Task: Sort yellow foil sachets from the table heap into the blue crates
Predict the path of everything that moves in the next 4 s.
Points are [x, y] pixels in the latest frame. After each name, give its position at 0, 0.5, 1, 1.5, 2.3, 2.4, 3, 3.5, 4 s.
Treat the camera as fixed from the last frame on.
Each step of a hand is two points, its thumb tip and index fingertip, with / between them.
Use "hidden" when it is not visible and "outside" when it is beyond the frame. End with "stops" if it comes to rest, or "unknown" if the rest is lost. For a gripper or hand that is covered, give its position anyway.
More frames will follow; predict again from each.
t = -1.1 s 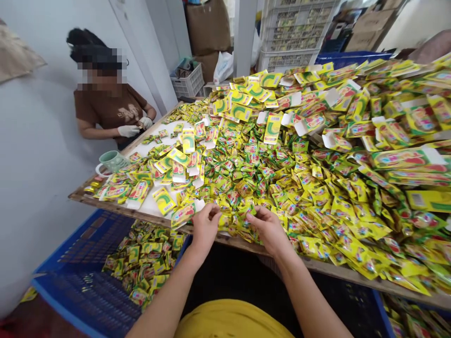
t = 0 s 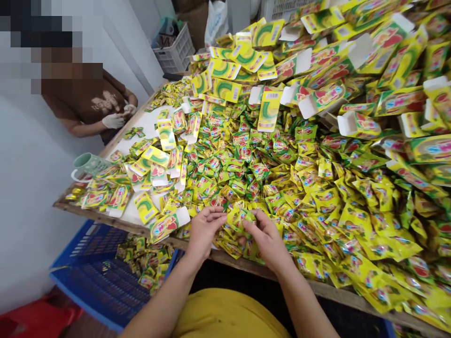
small yellow carton: [169, 223] [169, 223] [183, 221] [215, 227] [202, 227] [203, 227] [206, 224] [202, 229] [199, 236]
bunch of yellow foil sachets: [238, 220] [233, 229] [224, 213] [215, 217] [202, 220] [203, 221] hidden hidden hidden
left hand: [230, 219]/[225, 211] [224, 232]/[227, 221] [179, 231]/[175, 211] [219, 232]/[215, 220] [201, 226]/[201, 227] [200, 227]/[202, 224] [207, 232]/[208, 223] [206, 234]/[210, 223] [193, 234]/[199, 221]
right hand: [242, 223]/[242, 222] [230, 235]/[232, 225] [214, 221]/[220, 211] [222, 226]/[211, 226] [209, 220]/[201, 219] [209, 220]/[200, 220] [208, 220]/[204, 219] [199, 234]/[201, 234] [206, 235]/[201, 231]

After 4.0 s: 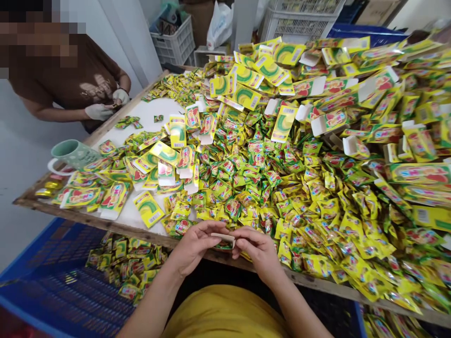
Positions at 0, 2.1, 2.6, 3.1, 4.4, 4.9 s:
small yellow carton: [223, 241] [92, 272] hidden hidden hidden hidden
small yellow carton: [186, 161] [186, 161] [187, 161] [219, 177] [231, 232] [230, 238]
bunch of yellow foil sachets: hidden [269, 199] [236, 212] [266, 208] [233, 223] hidden
right hand: [236, 240]/[229, 236] [268, 200]/[273, 193] [231, 212]/[234, 210] [262, 206]/[266, 203] [232, 225]/[232, 229] [224, 251]/[227, 247]

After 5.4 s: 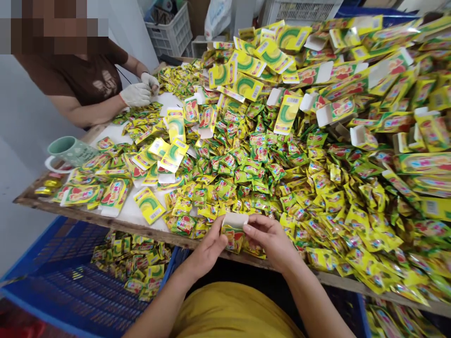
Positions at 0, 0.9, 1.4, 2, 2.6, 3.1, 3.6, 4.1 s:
small yellow carton: [234, 233] [234, 234] [234, 231] [240, 234] [135, 281] hidden hidden hidden
small yellow carton: [173, 156] [173, 156] [173, 156] [173, 156] [173, 156] [173, 156] [176, 154] [232, 212]
bunch of yellow foil sachets: hidden hidden hidden hidden [320, 227] [282, 244] [269, 242] [255, 226]
left hand: [231, 233]/[237, 221] [228, 220]/[226, 217] [234, 216]/[235, 212] [236, 236]/[244, 227] [149, 262]/[153, 249] [150, 214]/[151, 210] [177, 165]/[169, 151] [239, 221]/[241, 201]
right hand: [245, 228]/[243, 227] [242, 223]/[234, 220] [240, 217]/[237, 214] [262, 237]/[252, 226] [312, 229]/[317, 216] [276, 242]/[286, 250] [267, 246]/[267, 239] [257, 223]/[257, 213]

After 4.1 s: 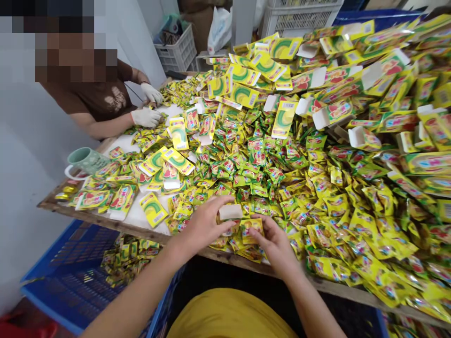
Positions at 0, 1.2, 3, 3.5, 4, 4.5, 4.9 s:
small yellow carton: [229, 215] [229, 230] [111, 266] hidden hidden hidden hidden
small yellow carton: [153, 209] [153, 209] [153, 209] [147, 210] [129, 222] [248, 239] [250, 238]
bunch of yellow foil sachets: hidden hidden [266, 242] [266, 240] [275, 238] [261, 221] [254, 229]
right hand: [254, 226]/[254, 217] [239, 227]/[236, 224] [272, 241]/[269, 230] [267, 247]/[267, 235] [273, 245]/[277, 244] [261, 223]/[257, 216] [263, 236]/[252, 230]

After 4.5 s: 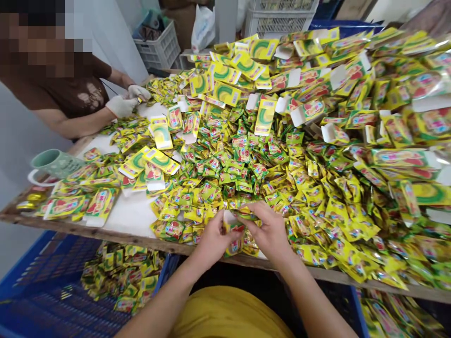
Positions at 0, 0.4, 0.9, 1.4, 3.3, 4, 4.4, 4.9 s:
small yellow carton: [232, 233] [234, 232] [235, 235] [236, 232] [92, 274] hidden hidden hidden
bunch of yellow foil sachets: [244, 215] [237, 223] [238, 227] hidden hidden hidden hidden hidden
bunch of green and yellow foil sachets: hidden hidden hidden hidden [242, 202] [241, 208] [234, 211] [251, 219]
left hand: [245, 232]/[239, 217] [245, 240]/[244, 226] [243, 236]/[242, 234] [235, 234]/[241, 227] [89, 262]/[89, 260] [234, 212]/[236, 206] [225, 214]/[230, 210] [157, 171]/[164, 171]
right hand: [244, 216]/[240, 210] [246, 229]/[236, 224] [243, 227]/[234, 224] [239, 238]/[234, 239] [240, 204]/[245, 199] [234, 211]/[248, 207] [229, 214]/[233, 209] [250, 223]/[249, 219]

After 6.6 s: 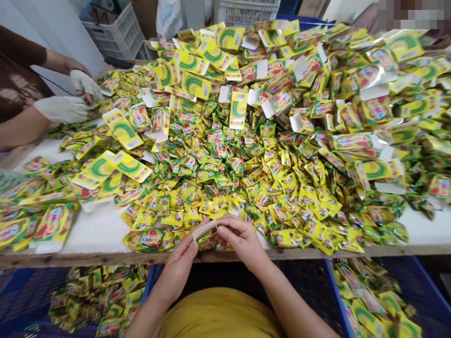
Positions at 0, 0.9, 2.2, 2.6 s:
small yellow carton: [206, 236] [205, 234] [42, 313] hidden
yellow foil sachet: hidden hidden [189, 184] [187, 213]
left hand: [198, 242]/[208, 228] [202, 224]/[206, 218] [54, 297]/[48, 291] [178, 230]/[185, 226]
right hand: [216, 230]/[212, 229] [214, 225]/[208, 221] [191, 186]/[185, 179] [194, 220]/[185, 209]

